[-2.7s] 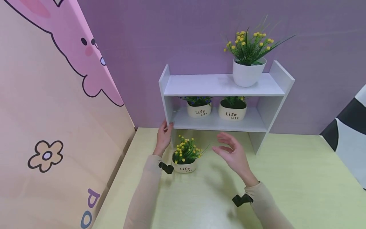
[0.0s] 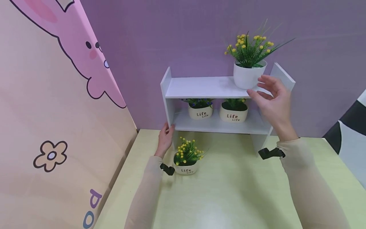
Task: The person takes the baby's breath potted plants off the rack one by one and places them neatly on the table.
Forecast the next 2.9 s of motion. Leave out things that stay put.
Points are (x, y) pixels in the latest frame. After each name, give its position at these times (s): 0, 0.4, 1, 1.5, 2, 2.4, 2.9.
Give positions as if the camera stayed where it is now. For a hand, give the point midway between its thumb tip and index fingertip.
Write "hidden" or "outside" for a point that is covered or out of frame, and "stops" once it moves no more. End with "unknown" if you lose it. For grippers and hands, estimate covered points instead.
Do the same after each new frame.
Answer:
right hand: (257, 85) (261, 79) (263, 70) (260, 68) stops

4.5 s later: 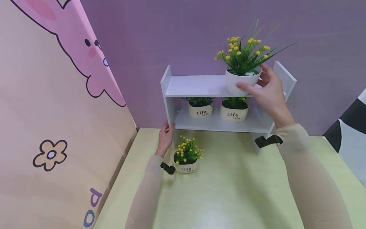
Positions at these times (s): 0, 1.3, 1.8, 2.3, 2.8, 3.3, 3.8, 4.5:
round white pot with yellow flowers: (242, 74) (239, 80) (237, 84) (233, 88) (230, 95) (227, 100) (230, 106) (225, 115)
right hand: (252, 73) (248, 80) (247, 83) (243, 88) (240, 94) (238, 100) (240, 104) (234, 114)

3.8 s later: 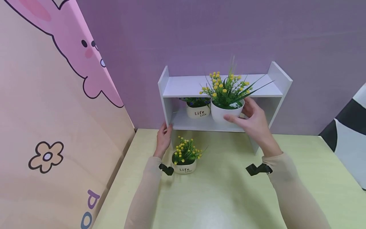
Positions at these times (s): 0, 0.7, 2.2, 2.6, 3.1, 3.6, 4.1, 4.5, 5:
round white pot with yellow flowers: (227, 106) (222, 116) (218, 131) (217, 135) (217, 139) (215, 145) (214, 151) (212, 155) (211, 158)
right hand: (237, 105) (231, 115) (227, 131) (227, 135) (226, 139) (224, 144) (223, 150) (221, 154) (220, 158)

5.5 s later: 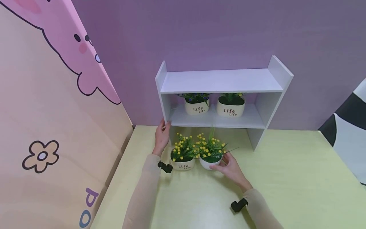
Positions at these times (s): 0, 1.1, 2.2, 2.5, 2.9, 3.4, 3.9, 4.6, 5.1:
right hand: (219, 156) (219, 157) (226, 152) (228, 150) (231, 147) (236, 141) (237, 137) (235, 129) (234, 120)

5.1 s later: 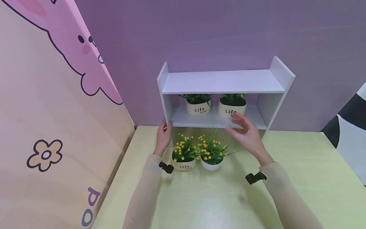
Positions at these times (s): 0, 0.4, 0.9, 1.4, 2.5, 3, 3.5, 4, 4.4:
right hand: (235, 120) (232, 115) (230, 111) (225, 110) (216, 105) (213, 104) (211, 103) stops

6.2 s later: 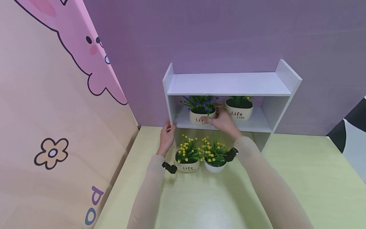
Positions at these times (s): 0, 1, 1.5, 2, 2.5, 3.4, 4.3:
cream oval "Life" pot with blue flowers: (202, 113) (208, 117) (212, 118) (215, 119) (220, 121) (229, 123) (237, 126)
right hand: (212, 110) (219, 114) (224, 114) (226, 116) (232, 117) (244, 119) (252, 123)

